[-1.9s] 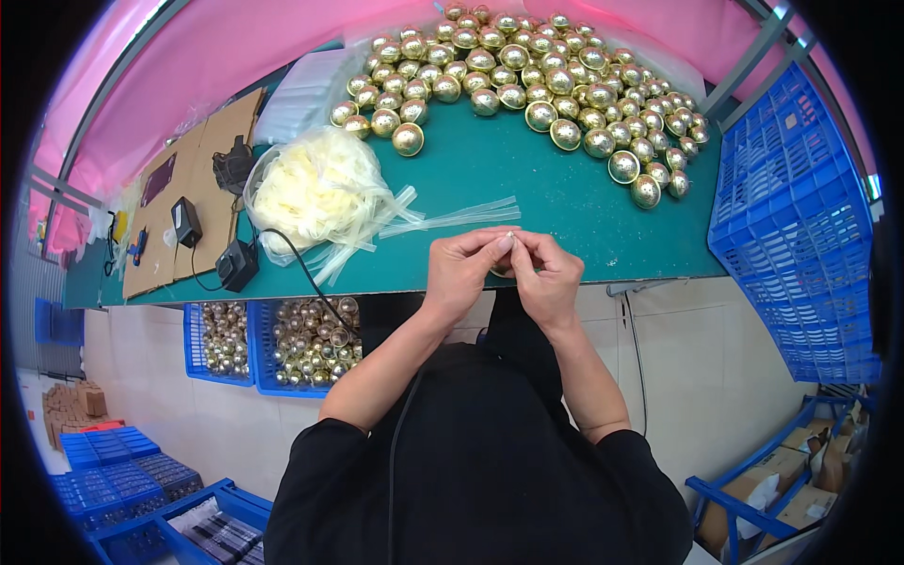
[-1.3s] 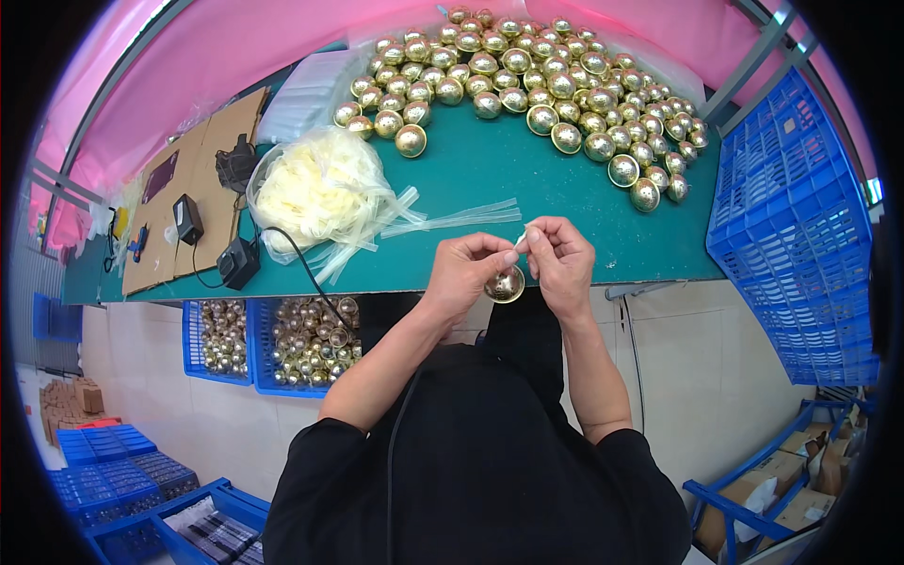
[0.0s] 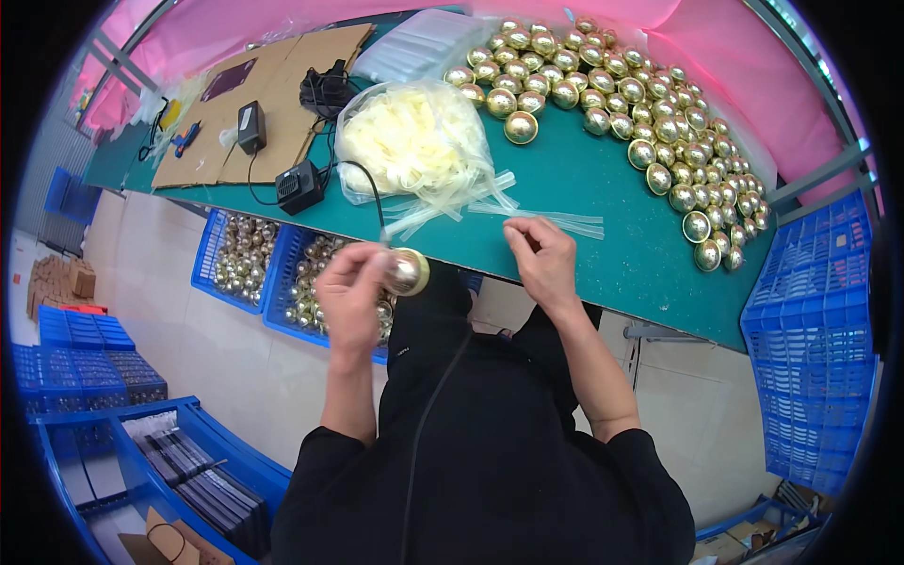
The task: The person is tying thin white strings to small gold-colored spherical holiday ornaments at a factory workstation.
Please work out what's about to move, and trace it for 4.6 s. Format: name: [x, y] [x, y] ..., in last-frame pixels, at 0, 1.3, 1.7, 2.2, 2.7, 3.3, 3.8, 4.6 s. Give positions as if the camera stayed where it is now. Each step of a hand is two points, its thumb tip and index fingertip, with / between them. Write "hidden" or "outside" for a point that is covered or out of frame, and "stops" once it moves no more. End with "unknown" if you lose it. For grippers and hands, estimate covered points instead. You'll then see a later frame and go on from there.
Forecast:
gold ball ornament: [520, 127] [520, 127] [520, 127] [520, 127] [520, 127] [520, 127] [524, 124] [591, 247]
thin white ribbon string: hidden [527, 225] [620, 243] [685, 289] [593, 260] [587, 247] [574, 260] [607, 252]
left hand: [391, 253]/[396, 250] [529, 212]/[529, 218] [526, 210]/[523, 189] [563, 259]/[565, 224] [601, 250]/[600, 242] [594, 237]/[592, 251] [550, 152]/[542, 127] [600, 270]/[612, 232]
right hand: [523, 228]/[520, 223] [548, 215]/[547, 214] [657, 201]/[649, 199] [740, 241]/[733, 243] [617, 255]/[610, 264] [605, 255]/[607, 248] [611, 253]/[611, 253] [624, 260]/[622, 261]

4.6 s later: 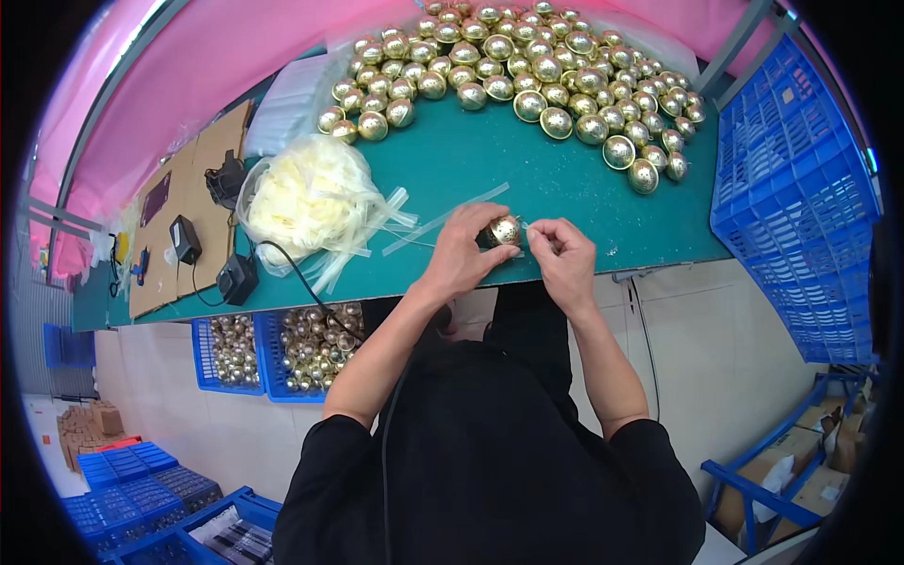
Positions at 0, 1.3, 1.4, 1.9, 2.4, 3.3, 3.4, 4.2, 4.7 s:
gold ball ornament: [504, 233] [498, 249] [501, 250] [491, 252] [494, 258] [492, 254] [497, 253] [497, 256] [495, 266]
thin white ribbon string: [524, 230] [509, 237] [510, 239] [495, 229] [497, 237] [497, 238] [502, 232] [500, 228] [535, 216]
left hand: [522, 252]/[518, 210] [491, 199]/[496, 203] [495, 194]/[498, 198] [497, 205]/[503, 210] [509, 229]/[511, 206] [501, 226]/[497, 198] [504, 229]/[500, 198] [513, 234]/[508, 194] [525, 207]/[531, 195]
right hand: [544, 231]/[544, 232] [548, 246]/[539, 237] [563, 250]/[547, 239] [510, 243]/[500, 247] [509, 232]/[504, 249] [516, 241]/[511, 245] [532, 227]/[531, 221] [522, 225]/[523, 218] [565, 225]/[553, 225]

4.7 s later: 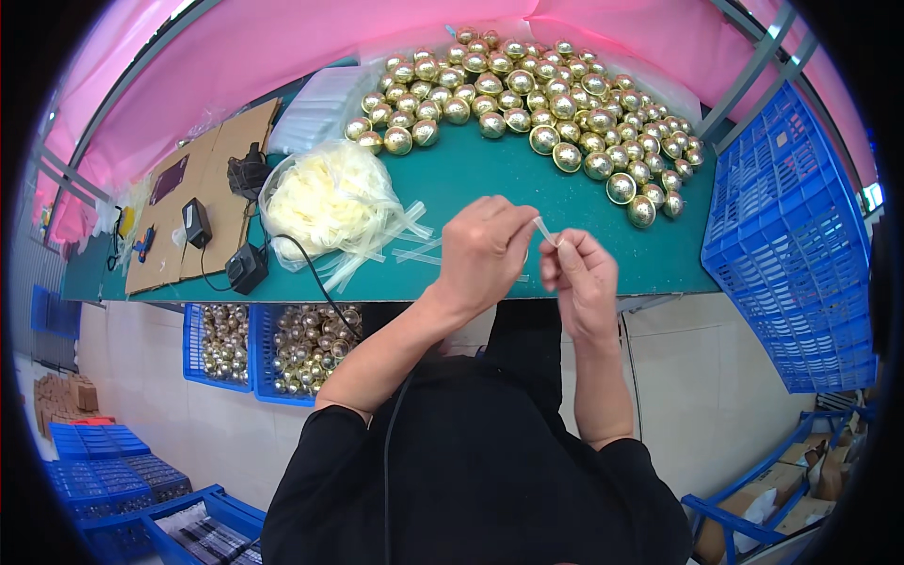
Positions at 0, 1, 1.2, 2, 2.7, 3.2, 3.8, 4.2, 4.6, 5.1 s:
gold ball ornament: [505, 274] [501, 292] [506, 278] [505, 271] [507, 269] [505, 279] [492, 297] [444, 299] [290, 326] hidden
thin white ribbon string: [545, 232] [521, 256] [519, 246] [513, 246] [513, 243] [512, 238] [513, 250] [446, 246] [260, 287] hidden
left hand: [537, 223]/[544, 212] [529, 258]/[533, 257] [526, 249]/[528, 250] [515, 238]/[523, 246] [522, 245]/[529, 238] [520, 242]/[524, 245] [513, 260]/[514, 265] [447, 264]/[451, 267] [276, 299]/[278, 298] [367, 287]/[371, 281]
right hand: [571, 242]/[560, 241] [538, 252]/[541, 249] [539, 248]/[539, 244] [526, 245]/[524, 249] [530, 245]/[524, 243] [532, 238]/[530, 237] [542, 231]/[538, 231] [504, 243]/[501, 240] [456, 257]/[455, 243] [458, 253]/[460, 251]

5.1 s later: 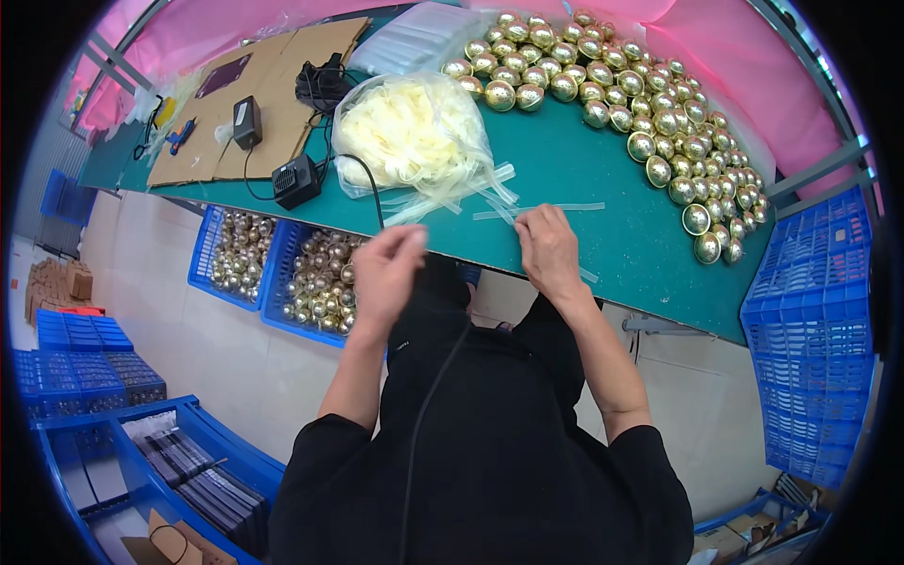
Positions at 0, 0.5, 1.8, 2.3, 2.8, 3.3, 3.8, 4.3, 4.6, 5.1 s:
gold ball ornament: [499, 95] [499, 95] [499, 95] [505, 72] [576, 182] [548, 231] [551, 233] [550, 233] [559, 236] [556, 239]
thin white ribbon string: [511, 219] [517, 245] [535, 238] [591, 226] [612, 243] [587, 229] [574, 225] [567, 222] [581, 230] [581, 228]
left hand: [433, 234]/[437, 227] [506, 224]/[506, 232] [531, 222]/[527, 241] [543, 104]/[544, 80] [596, 203]/[597, 169] [566, 244]/[562, 209] [565, 237]/[569, 219] [561, 228]/[562, 225] [557, 187]/[558, 192] [575, 198]/[576, 203]
right hand: [534, 225]/[537, 224] [547, 262]/[549, 261] [550, 243]/[552, 241] [591, 232]/[590, 233] [612, 233]/[608, 232] [588, 237]/[589, 234] [580, 238]/[580, 229] [573, 235]/[573, 223] [604, 258]/[594, 249] [581, 244]/[573, 237]

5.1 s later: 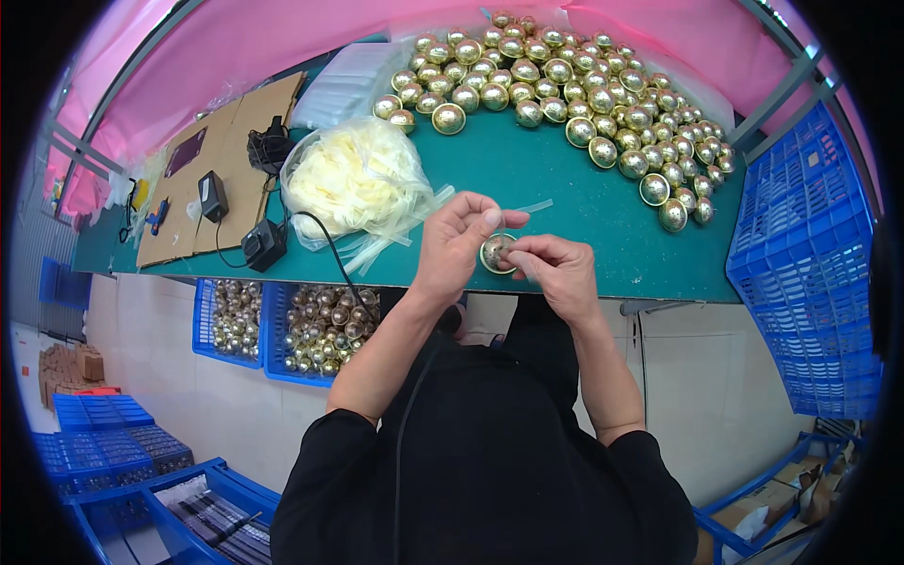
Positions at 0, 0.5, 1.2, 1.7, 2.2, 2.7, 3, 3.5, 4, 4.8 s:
gold ball ornament: [499, 253] [497, 258] [504, 258] [505, 268] [575, 213] [570, 315] [505, 300] [525, 260] [513, 258] [516, 276]
thin white ribbon string: [504, 240] [504, 235] [521, 226] [529, 225] [559, 253] [541, 268] [527, 260] [523, 240] [524, 236] [534, 239]
left hand: [506, 209]/[510, 214] [511, 228]/[521, 215] [522, 232]/[522, 207] [531, 239]/[536, 232] [553, 280]/[570, 269] [539, 263]/[547, 255] [535, 260]/[539, 259] [532, 240]/[534, 239] [529, 233]/[537, 239] [535, 248]/[536, 247]
right hand: [526, 251]/[519, 245] [513, 238]/[510, 248] [551, 220]/[550, 210] [553, 220]/[552, 222] [569, 277]/[555, 265] [554, 257]/[554, 252] [549, 254]/[549, 249] [544, 244]/[543, 238] [541, 237]/[537, 232] [559, 227]/[555, 226]

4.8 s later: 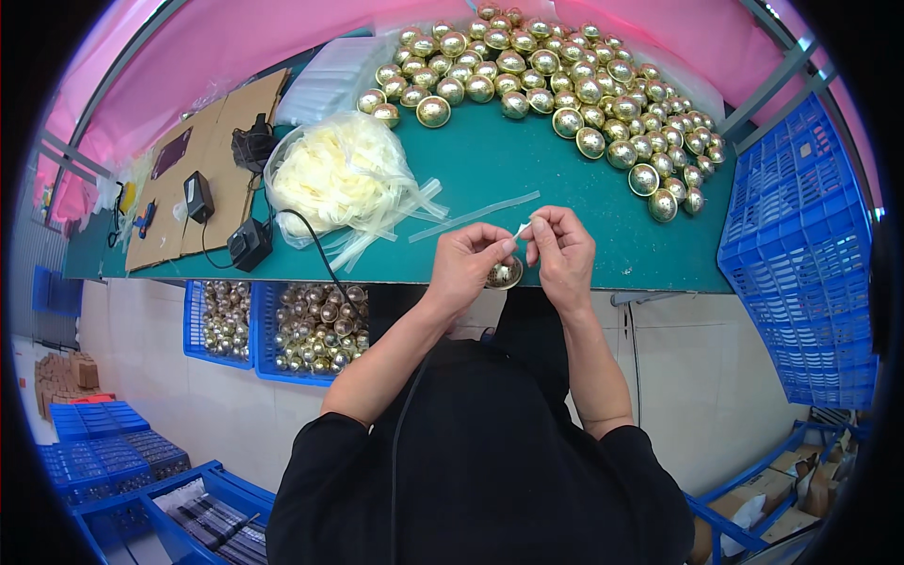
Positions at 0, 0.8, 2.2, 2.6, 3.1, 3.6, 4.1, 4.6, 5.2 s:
gold ball ornament: [503, 270] [466, 300] hidden hidden hidden hidden hidden hidden hidden
gold ball ornament: [434, 112] [434, 112] [434, 112] [434, 112] [434, 112] [452, 125] [515, 241] [512, 246] [494, 248]
thin white ribbon string: [521, 232] [490, 251] hidden hidden hidden hidden hidden hidden hidden
thin white ribbon string: [475, 215] [475, 215] [431, 250] [453, 241] [520, 220] [555, 237] [549, 223] [540, 228] [525, 238]
left hand: [522, 241]/[524, 240] [489, 266]/[491, 267] [464, 247]/[462, 239] [476, 239]/[477, 249] [488, 140]/[478, 129] [475, 135]/[454, 107] [524, 264]/[530, 222] [517, 265]/[527, 226] [504, 214]/[507, 217]
right hand: [547, 219]/[542, 218] [500, 245]/[501, 251] [477, 240]/[477, 238] [489, 243]/[485, 238] [533, 224]/[531, 226] [563, 239]/[558, 240] [550, 231]/[549, 232] [544, 234]/[543, 233] [538, 247]/[535, 238]

